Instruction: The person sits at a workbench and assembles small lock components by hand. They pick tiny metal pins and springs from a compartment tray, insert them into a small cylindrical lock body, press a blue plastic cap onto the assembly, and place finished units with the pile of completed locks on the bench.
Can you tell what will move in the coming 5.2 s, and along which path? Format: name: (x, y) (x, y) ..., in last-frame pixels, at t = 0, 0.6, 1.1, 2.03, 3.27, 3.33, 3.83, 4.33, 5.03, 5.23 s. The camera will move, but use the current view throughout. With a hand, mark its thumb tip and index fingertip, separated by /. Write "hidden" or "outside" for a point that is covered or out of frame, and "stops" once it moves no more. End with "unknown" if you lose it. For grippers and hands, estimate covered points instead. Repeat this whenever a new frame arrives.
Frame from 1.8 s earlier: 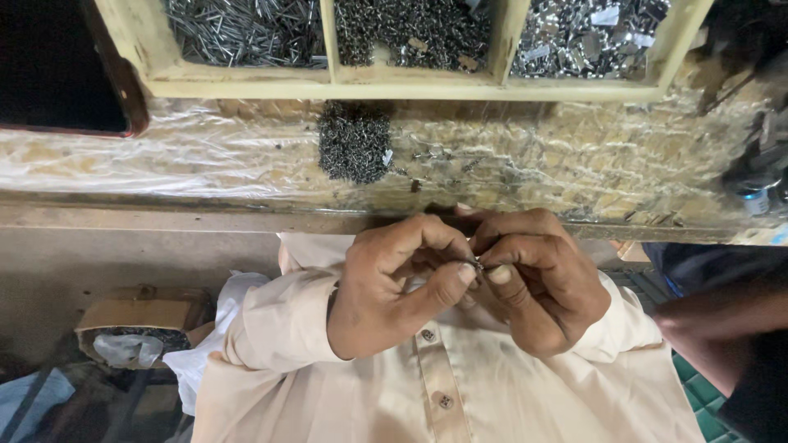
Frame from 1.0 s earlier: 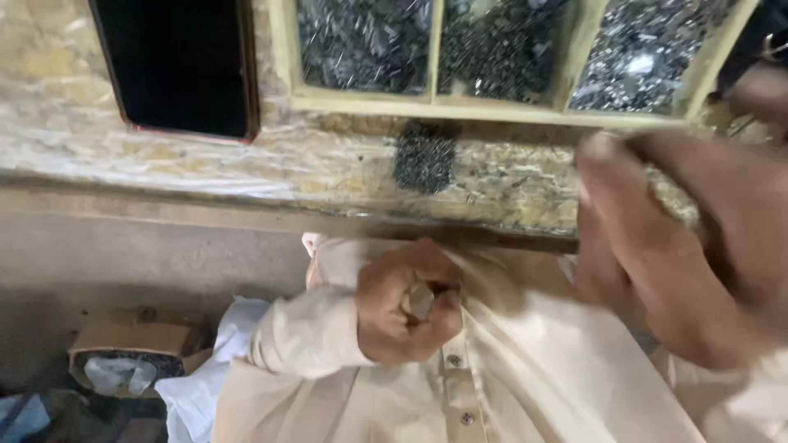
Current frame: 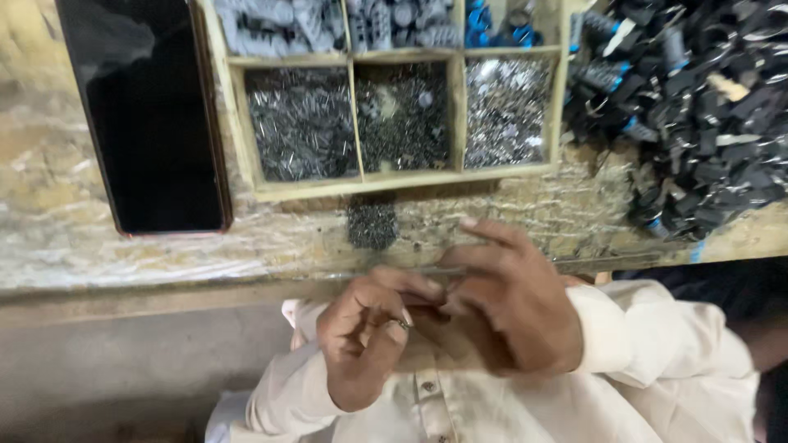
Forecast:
grey cylindrical lock body: hidden hidden hidden hidden (481, 346) (478, 347) (481, 309) (453, 299) (423, 288) (438, 287)
blue plastic cap: hidden hidden hidden hidden hidden hidden hidden hidden (457, 283) (469, 298)
small metal pin and spring assembly: (405, 324) (450, 302) (457, 311) (451, 292) (456, 335) (455, 338) hidden hidden hidden hidden
left hand: (390, 318)/(395, 307) (436, 306)/(436, 302) (447, 320)/(444, 307) (440, 297)/(442, 287) (451, 363)/(436, 351) (447, 363)/(435, 351) (527, 345)/(507, 298) (454, 314)/(456, 308) (424, 302)/(417, 295) (432, 304)/(427, 300)
right hand: (475, 299)/(472, 287) (478, 305)/(484, 302) (467, 301)/(471, 293) (459, 19)/(467, 15) (497, 335)/(462, 310) (493, 334)/(460, 309) (471, 315)/(473, 307) (564, 42)/(566, 40) (477, 291)/(466, 259) (471, 305)/(476, 274)

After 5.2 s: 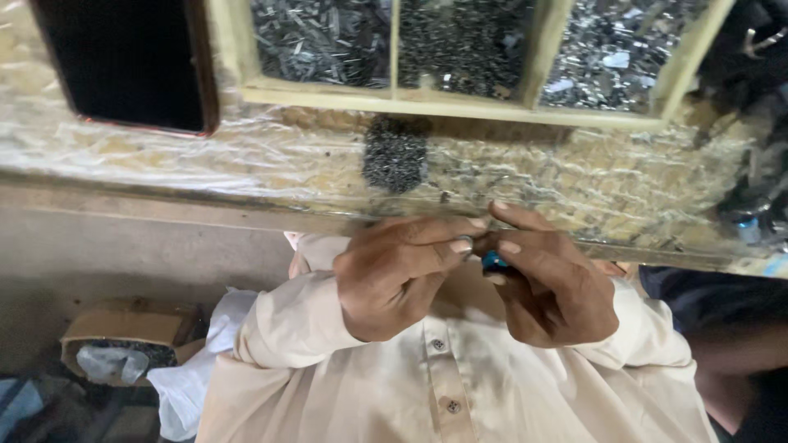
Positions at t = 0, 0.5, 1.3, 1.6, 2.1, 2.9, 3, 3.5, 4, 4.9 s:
grey cylindrical lock body: (463, 244) (441, 286) (445, 289) (447, 267) (471, 260) hidden hidden hidden hidden hidden
blue plastic cap: (494, 261) (448, 291) (457, 294) (459, 272) (484, 263) hidden hidden hidden hidden hidden
key ring with black keys and a lock: hidden hidden hidden hidden hidden (601, 213) (605, 211) (730, 148) stops
left hand: (451, 260)/(447, 256) (440, 292)/(422, 227) (455, 305)/(459, 280) (457, 285)/(461, 256) (484, 274)/(486, 244) (492, 260)/(520, 239) (519, 280)/(532, 248) (438, 222)/(429, 204) (451, 311)/(449, 286) (459, 336)/(439, 314)
right hand: (494, 268)/(510, 237) (463, 304)/(471, 281) (692, 154)/(727, 124) outside (733, 261)/outside (567, 283)/(560, 262) (566, 284)/(563, 275) (647, 225)/(655, 188) (515, 258)/(550, 216) (547, 204)/(548, 187)

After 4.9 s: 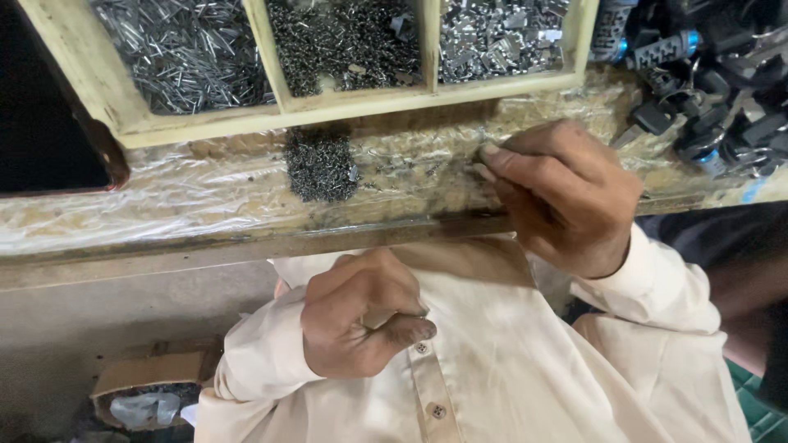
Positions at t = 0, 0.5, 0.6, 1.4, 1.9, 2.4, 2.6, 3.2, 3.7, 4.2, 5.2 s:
small metal pin and spring assembly: hidden (426, 276) (414, 280) (455, 266) (441, 244) (426, 221) (420, 211) (408, 232) (440, 236) (448, 243) (433, 246)
left hand: (437, 328)/(412, 310) (421, 278)/(418, 265) (422, 278)/(419, 265) (437, 277)/(435, 267) (404, 267)/(398, 257) (407, 223)/(404, 215) (411, 218)/(408, 211) (401, 242)/(404, 236) (424, 246)/(424, 238) (434, 251)/(433, 243) (416, 246)/(420, 233)
right hand: (502, 176)/(495, 159) (457, 173)/(452, 152) (499, 214)/(489, 203) (477, 260)/(473, 254) (402, 256)/(389, 222) (363, 71)/(322, 41) (353, 42)/(333, 20) (459, 235)/(455, 224) (465, 235)/(469, 232) (472, 241)/(474, 239) outside

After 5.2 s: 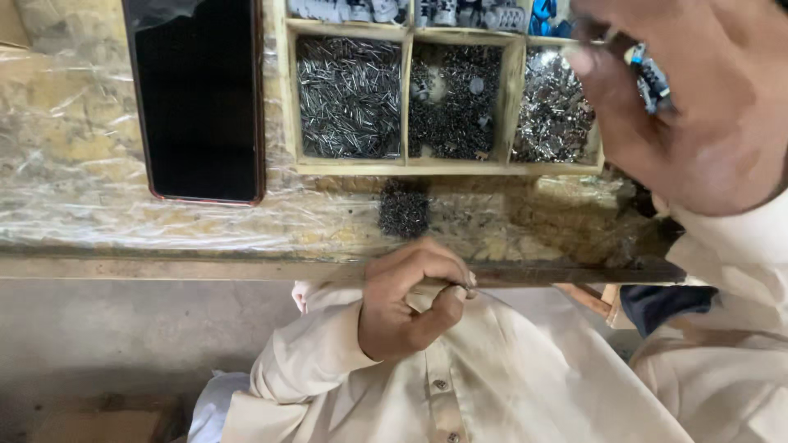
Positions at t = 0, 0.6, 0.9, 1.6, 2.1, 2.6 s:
grey cylindrical lock body: hidden (468, 291) (484, 320) (486, 344) (500, 294) (468, 280)
small metal pin and spring assembly: (469, 293) (454, 324) (469, 329) (467, 332) hidden hidden
left hand: (455, 292)/(459, 281) (444, 329)/(449, 326) (453, 325)/(459, 323) (461, 348)/(451, 339) (491, 331)/(490, 297) (461, 294)/(460, 284)
right hand: (585, 114)/(580, 104) (475, 334)/(466, 294) (485, 320)/(483, 295) (495, 339)/(463, 313) (503, 300)/(506, 287) (569, 50)/(575, 32)

